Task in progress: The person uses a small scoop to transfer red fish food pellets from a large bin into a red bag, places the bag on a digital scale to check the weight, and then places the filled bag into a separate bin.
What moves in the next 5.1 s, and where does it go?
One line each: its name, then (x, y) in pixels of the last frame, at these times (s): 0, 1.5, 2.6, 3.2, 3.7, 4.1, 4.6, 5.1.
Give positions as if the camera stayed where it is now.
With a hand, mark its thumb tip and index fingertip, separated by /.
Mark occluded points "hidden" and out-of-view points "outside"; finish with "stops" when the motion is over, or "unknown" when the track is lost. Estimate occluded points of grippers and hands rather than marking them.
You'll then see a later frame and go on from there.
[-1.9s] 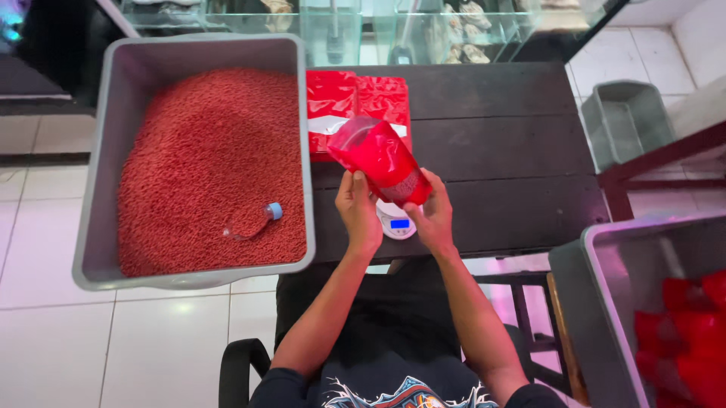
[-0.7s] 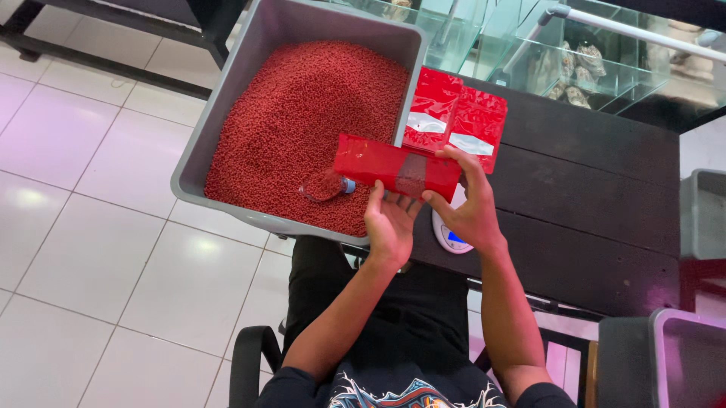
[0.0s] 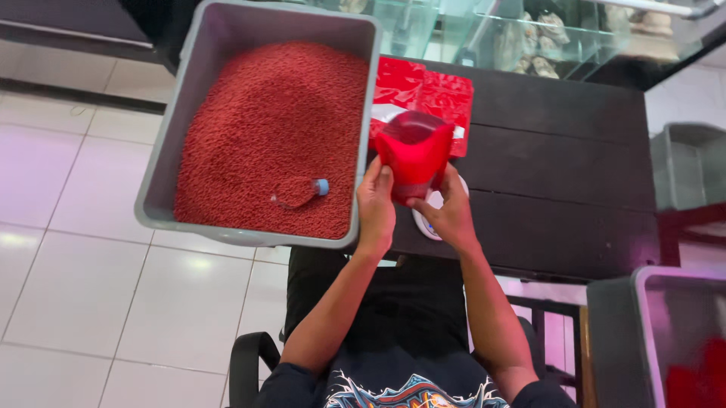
red pouch with clear window: (413, 156) (460, 188) (458, 178) (385, 157) (363, 161) (363, 164) (374, 161) (444, 167)
left hand: (393, 164)/(392, 143) (409, 197)/(412, 176) (436, 176)/(443, 165) (360, 172)/(349, 155) (347, 177)/(344, 163) (348, 179)/(352, 167) (359, 182)/(356, 166) (420, 161)/(431, 140)
right hand: (408, 202)/(435, 157) (492, 211)/(494, 195) (480, 207)/(484, 192) (401, 198)/(437, 153) (383, 188)/(404, 138) (382, 189)/(397, 142) (392, 192)/(415, 144) (420, 206)/(444, 182)

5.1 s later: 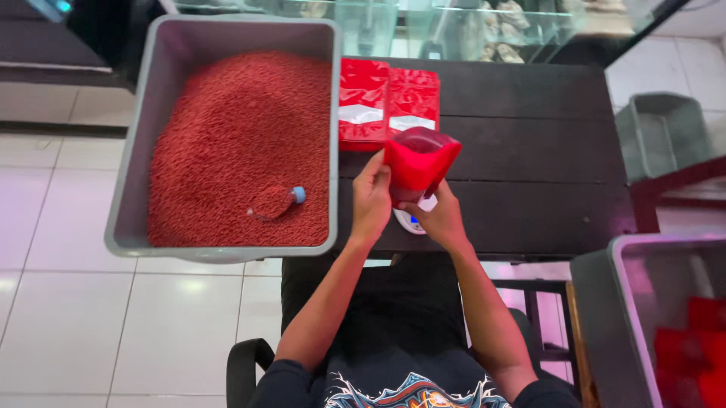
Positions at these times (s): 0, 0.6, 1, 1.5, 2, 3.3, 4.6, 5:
red pouch with clear window: (417, 165) (440, 181) (436, 182) (436, 182) (437, 184) (338, 166) (428, 160) (444, 180)
left hand: (392, 163)/(399, 140) (415, 178)/(430, 155) (381, 189)/(388, 165) (378, 190)/(387, 175) (401, 192)/(403, 173) (345, 188)/(327, 174) (392, 162)/(401, 147) (417, 177)/(426, 157)
right hand: (400, 206)/(420, 179) (423, 208)/(442, 184) (478, 192)/(470, 174) (469, 198)/(470, 181) (443, 202)/(449, 193) (365, 185)/(384, 137) (399, 201)/(424, 170) (428, 208)/(448, 179)

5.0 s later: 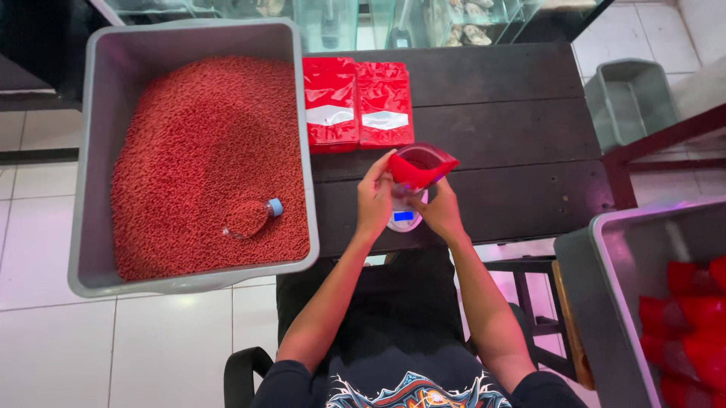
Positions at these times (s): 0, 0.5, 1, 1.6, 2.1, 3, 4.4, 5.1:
red pouch with clear window: (417, 172) (415, 169) (415, 169) (382, 151) (243, 170) (190, 195) (204, 191) (287, 135)
clear bottle scoop with blue cap: (253, 218) (253, 218) (253, 218) (253, 218) (257, 198) (264, 160) (265, 176) (268, 211)
left hand: (390, 173)/(396, 152) (376, 194)/(375, 160) (376, 191)/(372, 163) (418, 193)/(354, 148) (292, 181)/(205, 167) (226, 212)/(143, 201) (237, 206)/(166, 193) (321, 166)/(229, 128)
right hand: (405, 202)/(422, 170) (452, 185)/(446, 168) (428, 196)/(440, 170) (413, 177)/(411, 174) (292, 190)/(283, 186) (284, 166)/(278, 153) (277, 184)/(262, 166) (318, 178)/(308, 138)

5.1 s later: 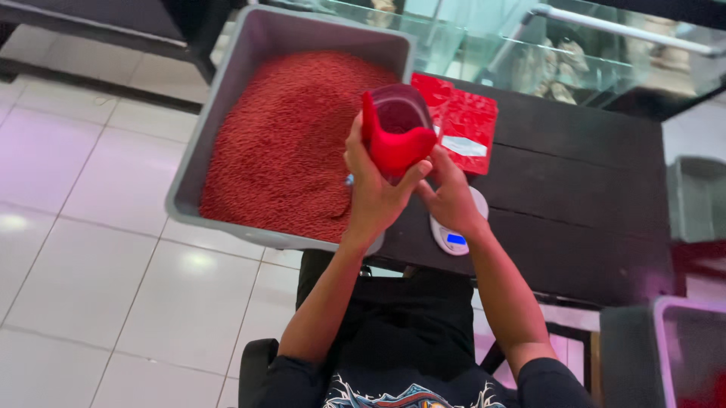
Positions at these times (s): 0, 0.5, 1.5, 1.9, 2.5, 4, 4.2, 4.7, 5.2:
red pouch with clear window: (398, 133) (493, 169) (493, 193) (495, 193) (496, 188) (281, 164) (288, 162) (305, 165) (299, 160)
clear bottle scoop with blue cap: (341, 198) (341, 198) (341, 198) (341, 198) (341, 198) (338, 188) (353, 149) (345, 111) (351, 116)
left hand: (430, 167)/(359, 112) (480, 178)/(471, 153) (468, 183)/(470, 163) (468, 185)/(469, 163) (469, 182)/(475, 173) (306, 180)/(246, 144) (313, 179)/(257, 142) (329, 184)/(283, 141) (321, 178)/(269, 140)
right hand: (406, 179)/(411, 142) (496, 189)/(492, 170) (490, 222)/(507, 182) (489, 212)/(505, 183) (488, 204)/(492, 196) (355, 197)/(349, 181) (373, 158)/(371, 138) (370, 124)/(356, 95) (371, 133)/(369, 114)

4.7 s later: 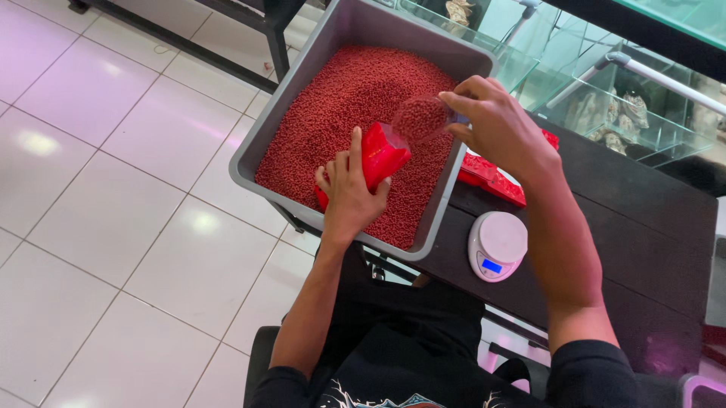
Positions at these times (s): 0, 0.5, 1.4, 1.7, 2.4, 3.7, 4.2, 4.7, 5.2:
red pouch with clear window: (372, 160) (369, 153) (462, 137) (549, 169) (555, 226) (522, 232) (522, 232) (531, 234) (555, 250)
clear bottle scoop with blue cap: (428, 117) (429, 123) (396, 181) (386, 198) stops
left hand: (388, 183)/(356, 131) (383, 176)/(344, 127) (466, 161)/(420, 105) (543, 184)/(524, 128) (551, 230)/(543, 192) (471, 225)/(474, 202) (495, 228)/(500, 209) (516, 222)/(519, 219) (543, 231)/(542, 233)
right hand: (447, 135)/(441, 103) (444, 143)/(445, 124) (460, 171)/(453, 165) (538, 196)/(532, 192) (544, 240)/(538, 242) (549, 274)/(556, 263) (530, 259)/(539, 250) (531, 251)/(537, 245) (521, 272)/(556, 260)

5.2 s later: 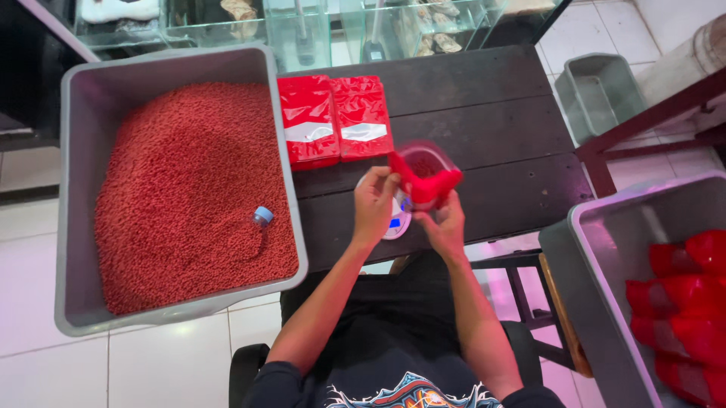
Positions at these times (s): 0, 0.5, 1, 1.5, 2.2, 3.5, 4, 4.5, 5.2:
red pouch with clear window: (425, 178) (467, 195) (462, 209) (462, 211) (467, 213) (466, 213) (465, 214) (461, 211) (500, 190)
left hand: (398, 174)/(399, 175) (450, 198)/(452, 182) (446, 195)/(450, 193) (463, 213)/(464, 199) (472, 209)/(473, 197) (462, 204)/(469, 189) (472, 209)/(477, 193) (469, 212)/(472, 184) (497, 184)/(503, 164)
right hand: (412, 214)/(435, 183) (463, 213)/(473, 199) (474, 204)/(470, 197) (464, 212)/(472, 197) (476, 207)/(479, 200) (487, 213)/(495, 208) (475, 215)/(485, 199) (459, 222)/(479, 186) (483, 202)/(500, 183)

